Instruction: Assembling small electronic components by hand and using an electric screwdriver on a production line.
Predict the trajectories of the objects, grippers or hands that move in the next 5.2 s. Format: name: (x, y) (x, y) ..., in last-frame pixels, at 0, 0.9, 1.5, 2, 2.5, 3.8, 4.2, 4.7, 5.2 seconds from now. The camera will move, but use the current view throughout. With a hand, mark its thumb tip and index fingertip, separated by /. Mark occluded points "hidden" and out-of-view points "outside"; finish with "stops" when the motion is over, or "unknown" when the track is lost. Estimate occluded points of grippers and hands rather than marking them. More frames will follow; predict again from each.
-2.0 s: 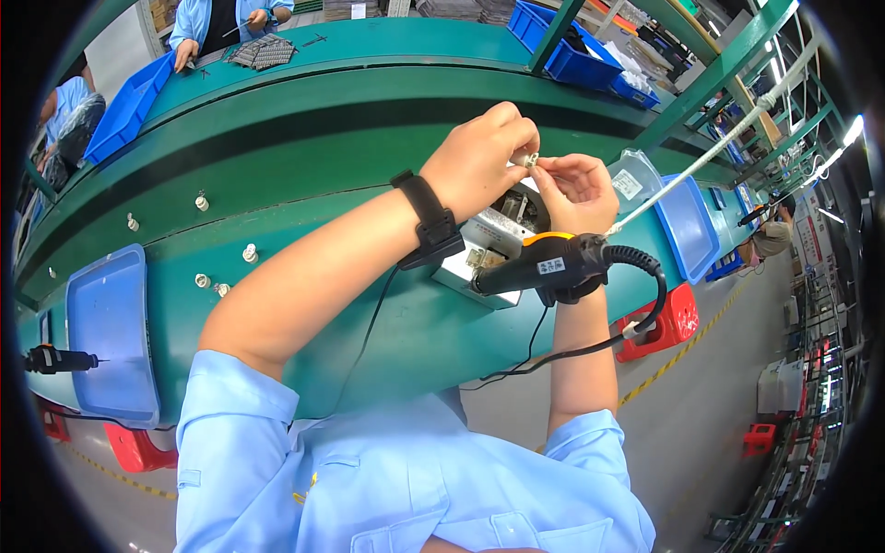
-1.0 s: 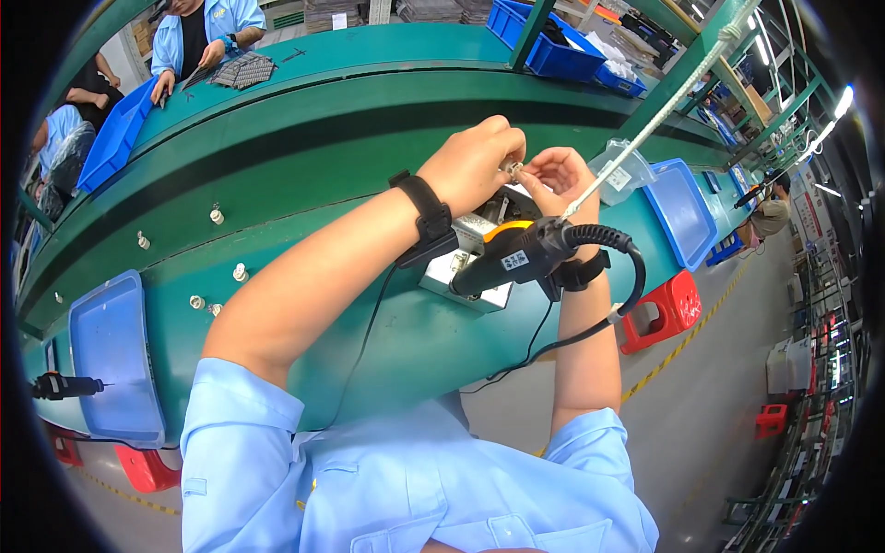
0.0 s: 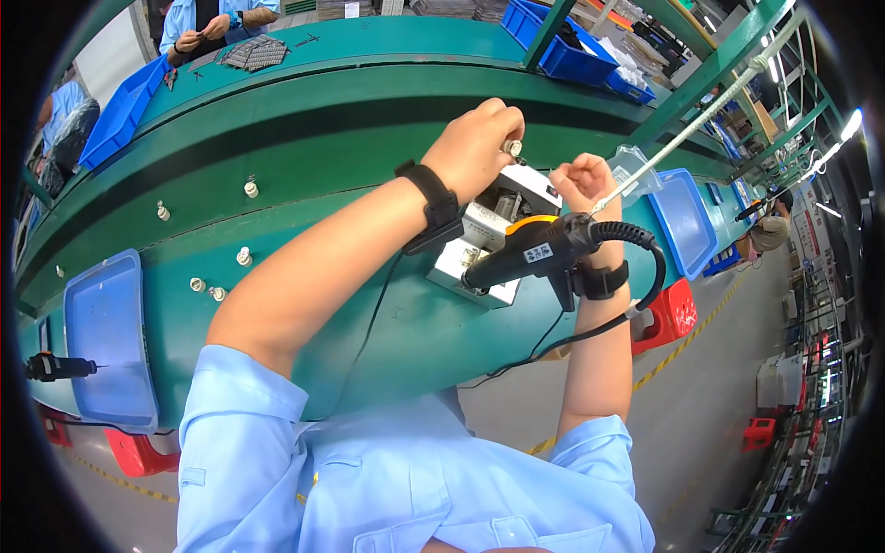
black and orange electric screwdriver: (532, 252) (536, 250) (506, 282) (497, 323) (484, 308) (539, 260) (499, 215) (458, 299) (429, 304)
small white round component: (252, 188) (252, 188) (252, 188) (320, 175) (392, 312) (414, 351) (414, 352) (432, 345) (436, 345)
right hand: (550, 177)/(564, 166) (553, 211)/(549, 198) (517, 278)/(536, 191) (590, 360)/(539, 270) (561, 351)/(554, 249) (594, 270)/(566, 226) (595, 179)/(556, 169) (512, 311)/(471, 268) (453, 322)/(435, 286)

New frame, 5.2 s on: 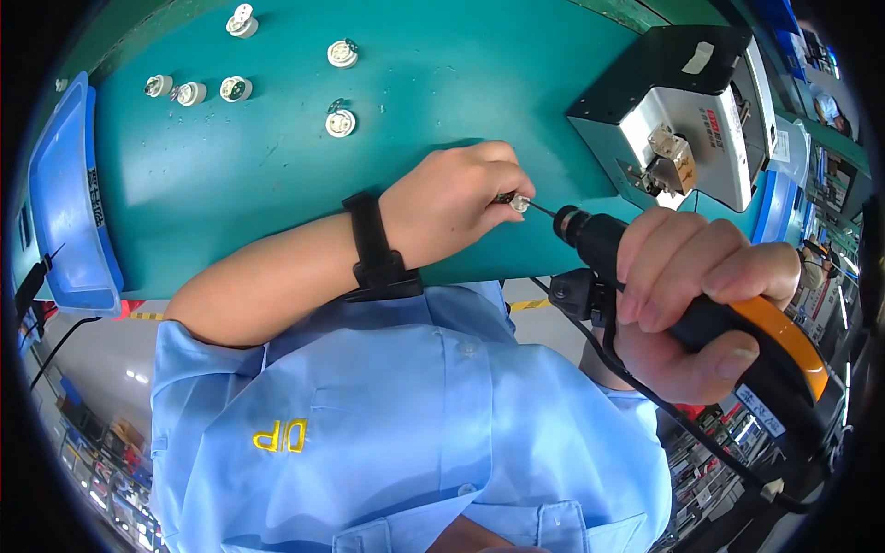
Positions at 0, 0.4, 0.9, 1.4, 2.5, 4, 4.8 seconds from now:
black and orange electric screwdriver: (698, 304) (707, 341) (800, 311) (786, 245) (730, 341) (814, 226) (729, 289)
small white round component: hidden hidden hidden hidden hidden (483, 173) (521, 183)
left hand: (514, 215)/(529, 193) (523, 222)/(529, 205) (509, 225)/(522, 205) (508, 214)/(524, 194) (513, 212)/(524, 198) (502, 188)/(514, 172) (516, 195)/(526, 175)
right hand: (736, 409)/(731, 282) (738, 444)/(764, 308) (838, 374)/(847, 303) (847, 250)/(829, 182) (736, 439)/(764, 308) (864, 241)/(842, 183) (765, 384)/(752, 243)

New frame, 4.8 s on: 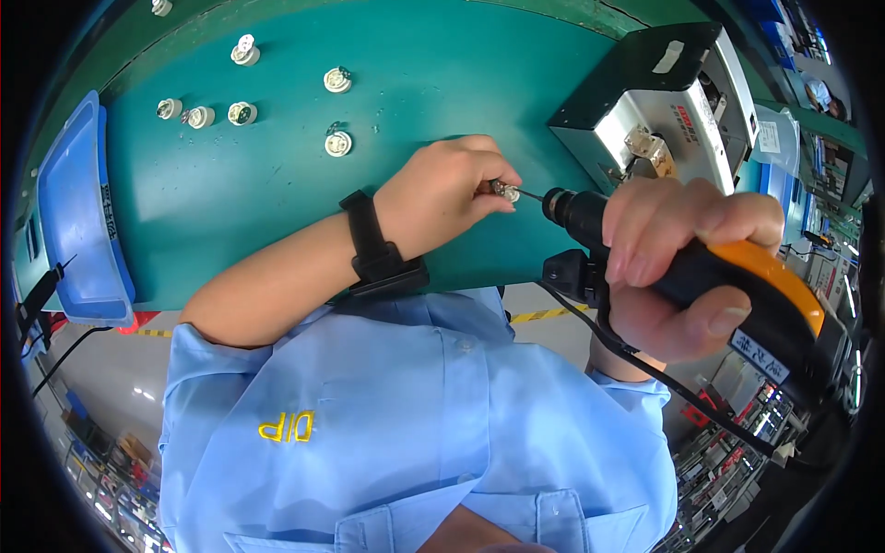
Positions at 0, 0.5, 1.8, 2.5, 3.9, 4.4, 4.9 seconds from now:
black and orange electric screwdriver: (691, 270) (721, 290) (723, 305) (693, 268) (798, 297) (792, 258) (742, 249)
small white round component: (509, 192) (510, 194) (514, 193) (509, 191) outside stops
small white round component: (162, 7) (162, 7) (162, 7) hidden (523, 189) (523, 186) (521, 181)
left hand: (505, 204)/(514, 184) (505, 208)/(509, 189) (508, 205)/(522, 186) (505, 208)/(514, 195) (482, 186)/(493, 176) (492, 184)/(500, 176) (501, 197)/(509, 173)
right hand: (738, 359)/(712, 225) (733, 327)/(699, 183) (771, 381)/(762, 265) (728, 289)/(700, 190) (835, 351)/(843, 278) (852, 275)/(836, 210) (826, 274)/(798, 206)

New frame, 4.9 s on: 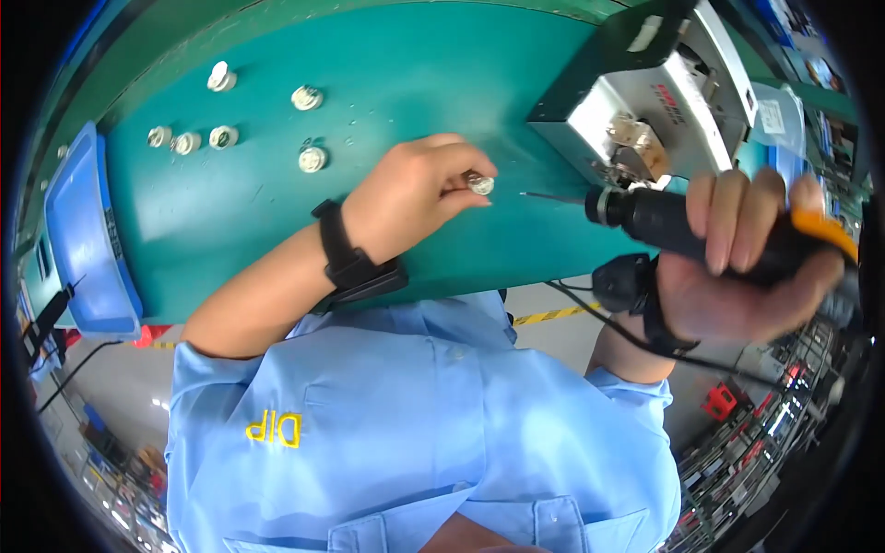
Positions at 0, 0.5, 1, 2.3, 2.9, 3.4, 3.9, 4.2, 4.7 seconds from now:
black and orange electric screwdriver: (733, 238) (659, 270) (634, 251) (721, 257) (634, 286) (736, 339) (748, 321) (790, 340) (804, 268)
small white round component: (481, 184) (473, 186) (479, 188) (483, 201) (489, 200) (486, 170) outside stops
small white round component: (62, 151) (62, 151) (62, 151) (62, 151) (62, 151) (62, 151) (62, 151) (92, 86) (452, 178)
left hand: (479, 200)/(484, 175) (481, 203)/(486, 178) (483, 203)/(494, 186) (482, 202)/(488, 192) (483, 214)/(494, 196) (467, 168)/(472, 148) (158, 2)/outside (110, 77)/(110, 71) (453, 196)/(478, 168)
right hand: (836, 260)/(796, 180) (739, 400)/(713, 216) (699, 382)/(656, 220) (831, 307)/(797, 210) (714, 370)/(667, 206) (799, 449)/(828, 323) (791, 345)/(792, 274) (820, 408)/(843, 315) (848, 303)/(838, 219)

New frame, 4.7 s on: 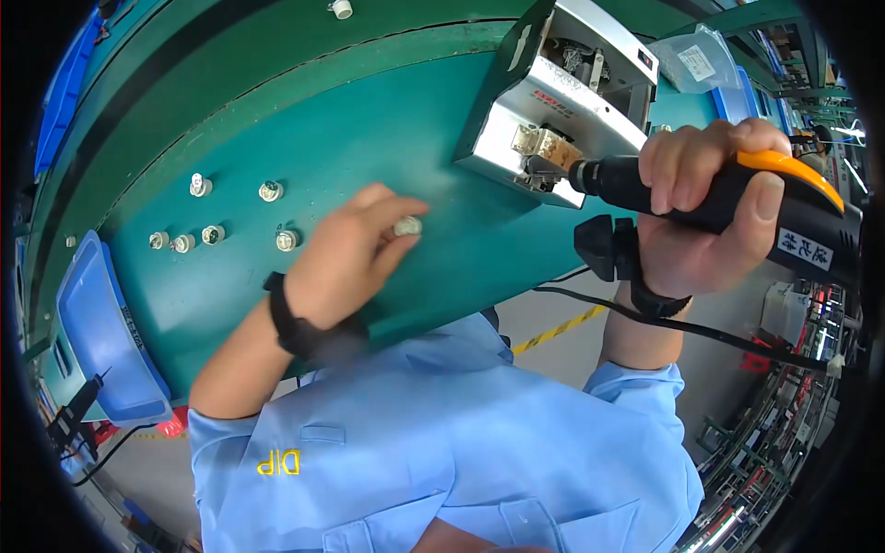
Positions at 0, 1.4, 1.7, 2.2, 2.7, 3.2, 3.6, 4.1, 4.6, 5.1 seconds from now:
black and orange electric screwdriver: (719, 198) (511, 249) (611, 250) (693, 200) (637, 188) (552, 285) (524, 296) (688, 270) (739, 261) (716, 188)
small white round component: (408, 227) (439, 226) (467, 244) (446, 248) (451, 247) (457, 247) (456, 245) (219, 78) hidden hidden
small white round component: (71, 241) (71, 241) (71, 241) (71, 241) (71, 241) (71, 241) (71, 241) (71, 241) (123, 153) (416, 229)
left hand: (407, 242)/(421, 213) (439, 241)/(438, 223) (458, 257)/(458, 232) (453, 258)/(451, 243) (453, 258)/(457, 242) (455, 259)/(460, 243) (452, 257)/(459, 238) (294, 42)/(289, 9) (123, 146)/(128, 135) (423, 242)/(420, 219)
right hand: (790, 208)/(741, 130) (603, 329)/(532, 210) (734, 340)/(659, 196) (797, 239)/(752, 144) (752, 167)/(676, 110) (620, 364)/(564, 244) (550, 350)/(531, 235) (772, 308)/(762, 228) (825, 311)/(813, 214) (782, 188)/(729, 111)

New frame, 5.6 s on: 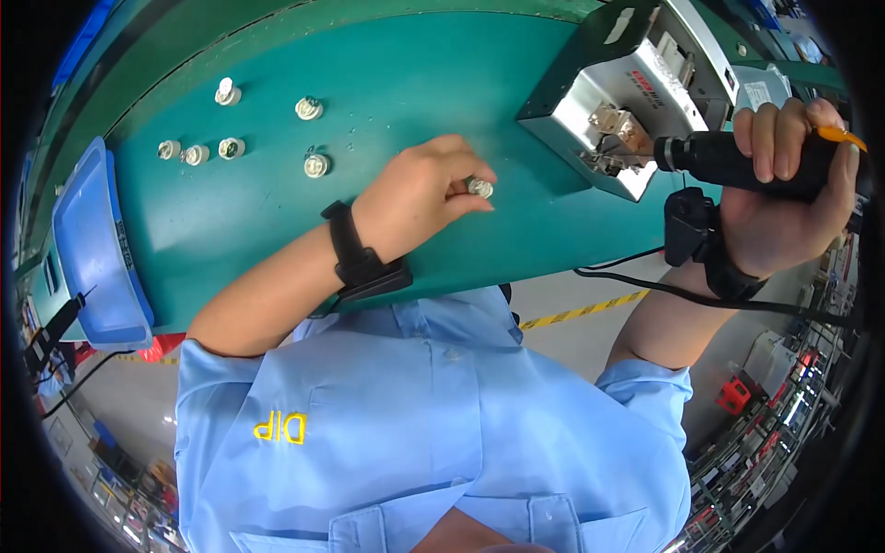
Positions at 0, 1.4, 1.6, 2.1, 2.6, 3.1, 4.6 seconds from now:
black and orange electric screwdriver: (767, 163) (642, 214) (732, 263) (780, 210) (701, 228) (627, 256) (780, 230)
small white round component: (308, 108) (308, 108) (308, 108) (308, 108) (308, 108) (308, 108) (472, 180)
right hand: (848, 155)/(811, 113) (800, 329)/(748, 173) (836, 391)/(848, 246) (850, 234)/(824, 155) (810, 261)/(754, 161) (699, 326)/(643, 191) (845, 273)/(825, 182)

